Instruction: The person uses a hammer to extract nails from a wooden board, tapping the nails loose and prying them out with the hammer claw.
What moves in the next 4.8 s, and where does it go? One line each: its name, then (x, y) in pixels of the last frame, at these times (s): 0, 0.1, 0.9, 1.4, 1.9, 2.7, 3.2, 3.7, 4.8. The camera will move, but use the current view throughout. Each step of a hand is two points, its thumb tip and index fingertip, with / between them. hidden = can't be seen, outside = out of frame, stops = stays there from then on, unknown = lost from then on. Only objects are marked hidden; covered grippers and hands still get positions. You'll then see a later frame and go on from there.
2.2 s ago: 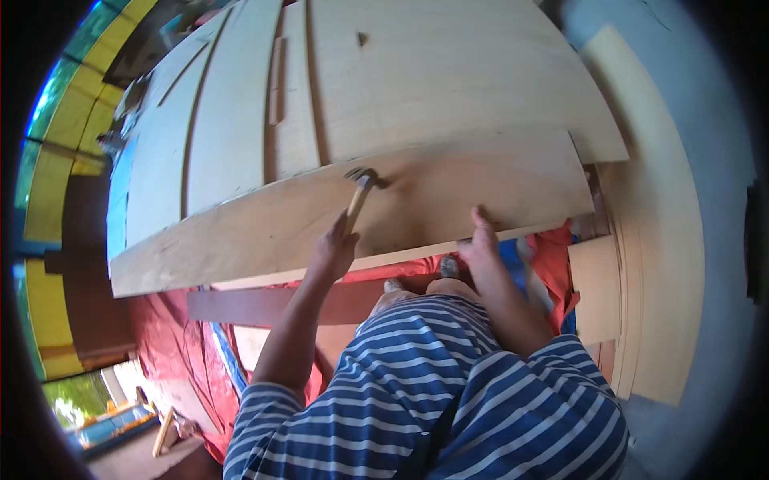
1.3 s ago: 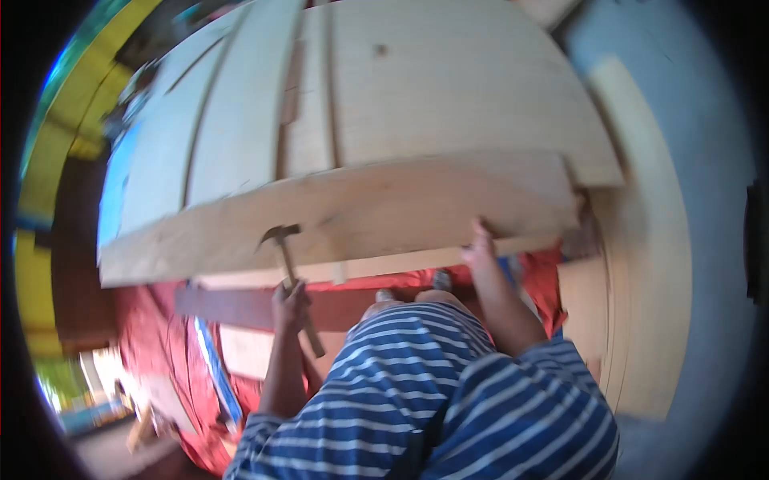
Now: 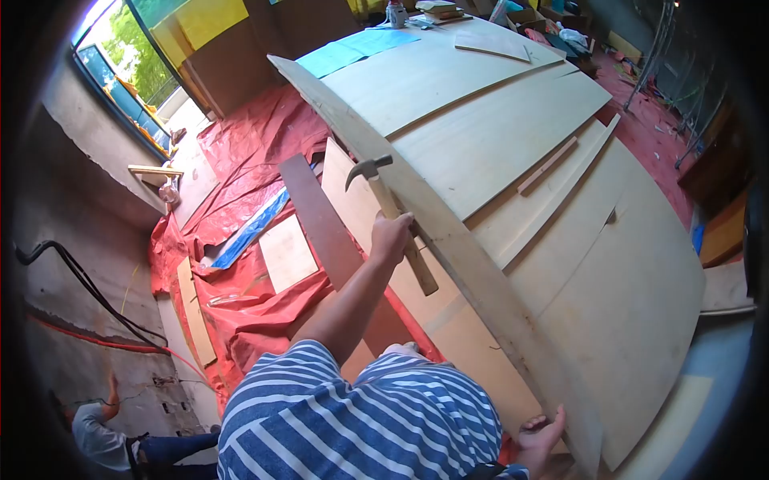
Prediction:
claw hammer with wooden handle: (384, 199) (395, 189) (418, 211) (406, 224) (354, 176) (313, 145) (318, 150) (318, 158) (280, 148)
long wooden board, one side dark brown: (442, 234) (444, 228) (442, 216) (425, 219) (388, 185) (366, 173) (366, 174) (362, 169) (394, 96)
left hand: (410, 213)/(404, 211) (422, 203)/(414, 200) (428, 234)/(425, 225) (406, 245)/(401, 239) (354, 189)/(350, 189) (315, 151)/(311, 155) (320, 155)/(318, 159) (320, 165)/(317, 167) (286, 156)/(285, 157)
right hand: (567, 406)/(548, 419) (581, 398)/(561, 410) (585, 370)/(567, 375) (544, 320)/(560, 326) (392, 164)/(417, 151) (376, 140)/(399, 148) (377, 139)/(400, 148) (371, 141)/(395, 147) (412, 102)/(430, 95)

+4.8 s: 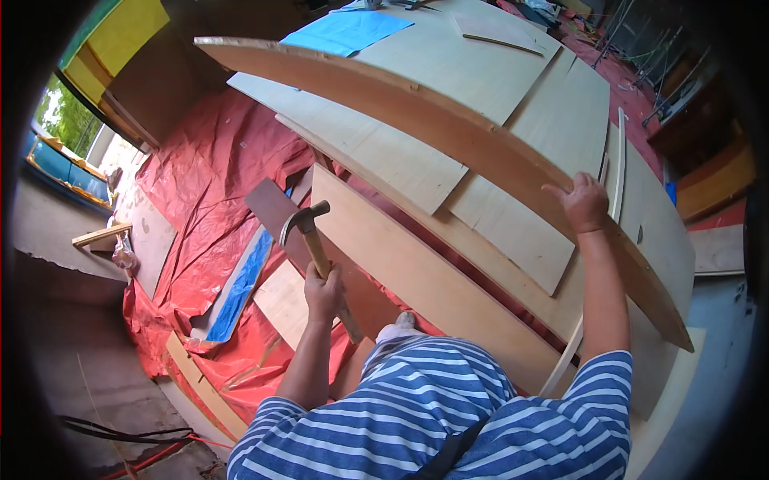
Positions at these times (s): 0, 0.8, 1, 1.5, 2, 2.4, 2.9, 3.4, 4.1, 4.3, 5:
claw hammer with wooden handle: (316, 250) (374, 229) (395, 213) (425, 186) (446, 186) (444, 173) (411, 134) (490, 122) (425, 139) (431, 148) (458, 157)
long wooden board, one side dark brown: (463, 134) (458, 219) (453, 218) (453, 218) (443, 219) stops
left hand: (337, 265)/(330, 262) (399, 245)/(390, 243) (415, 220)/(403, 220) (453, 190)/(450, 177) (478, 186)/(478, 169) (466, 166)/(459, 164) (411, 87)/(402, 98) (512, 130)/(498, 124) (393, 84)/(396, 100) (409, 87)/(408, 104) (482, 123)/(468, 132)
right hand: (548, 187)/(577, 186) (481, 283)/(499, 268) (479, 283)/(498, 268) (487, 265)/(513, 234) (484, 266)/(515, 233) (470, 256)/(513, 226) (437, 209)/(451, 186) (459, 217)/(494, 196) (469, 200)/(483, 186) (462, 187)/(457, 179) (472, 204)/(468, 203)

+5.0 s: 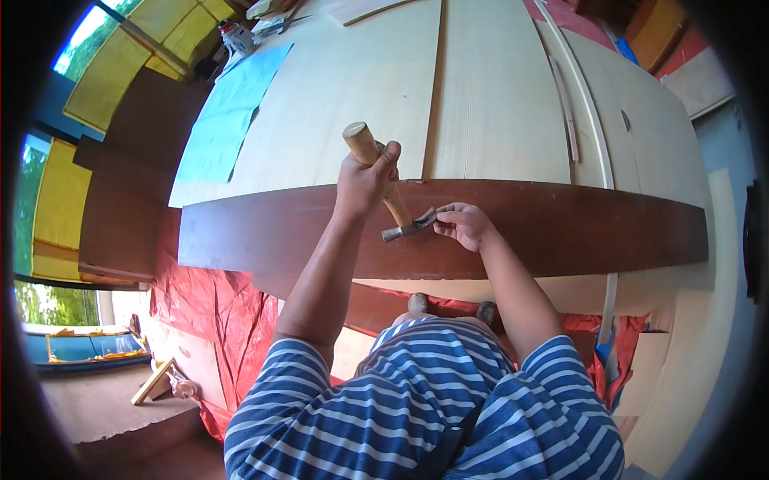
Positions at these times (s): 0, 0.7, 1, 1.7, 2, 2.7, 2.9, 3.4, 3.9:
claw hammer with wooden handle: (393, 199) (450, 187) (447, 189) (437, 151) (349, 204) (589, 252) (629, 256) (674, 231) (617, 230)
left hand: (396, 144)/(388, 162) (493, 174)/(466, 181) (487, 167)/(463, 169) (467, 123)/(449, 124) (300, 169)/(302, 181) (613, 199)/(598, 208) (665, 237)/(648, 233) (689, 241)/(679, 224) (617, 185)/(613, 194)
right hand: (442, 213)/(437, 214) (430, 234)/(427, 221) (447, 214)/(447, 211) (484, 234)/(505, 193) (483, 233)/(503, 194) (570, 277)/(569, 274) (612, 278)/(610, 276) (620, 274)/(640, 257) (617, 274)/(638, 256)

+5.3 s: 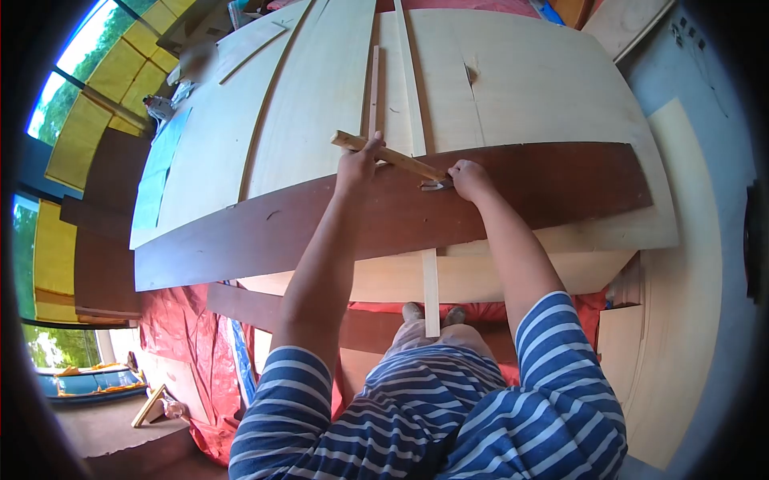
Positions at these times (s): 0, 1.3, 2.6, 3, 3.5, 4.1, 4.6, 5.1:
claw hammer with wooden handle: (405, 162) (413, 220) (414, 117) (439, 102) (374, 139) (407, 226) (512, 194) (541, 170)
left hand: (376, 136)/(376, 145) (421, 162)/(413, 165) (442, 108)/(421, 110) (469, 93)/(446, 97) (360, 114)/(358, 122) (395, 187)/(386, 202) (539, 168)/(519, 171) (561, 152)/(546, 153)
right hand: (450, 168)/(455, 174) (434, 211)/(431, 215) (464, 203)/(478, 177) (464, 202)/(477, 176) (464, 202)/(479, 175) (452, 245)/(441, 222) (557, 216)/(576, 189) (564, 218)/(583, 190)

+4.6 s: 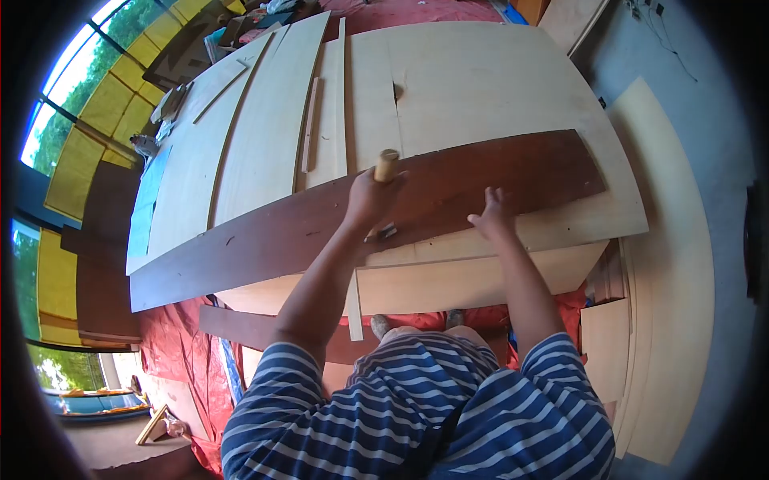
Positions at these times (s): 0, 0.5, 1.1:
claw hammer with wooden handle: (382, 204) (415, 176) (379, 222)
left hand: (405, 175)/(391, 181) (435, 153)/(423, 157) (362, 183)/(361, 199)
right hand: (472, 218)/(492, 187) (483, 218)/(506, 186) (430, 247)/(431, 231)

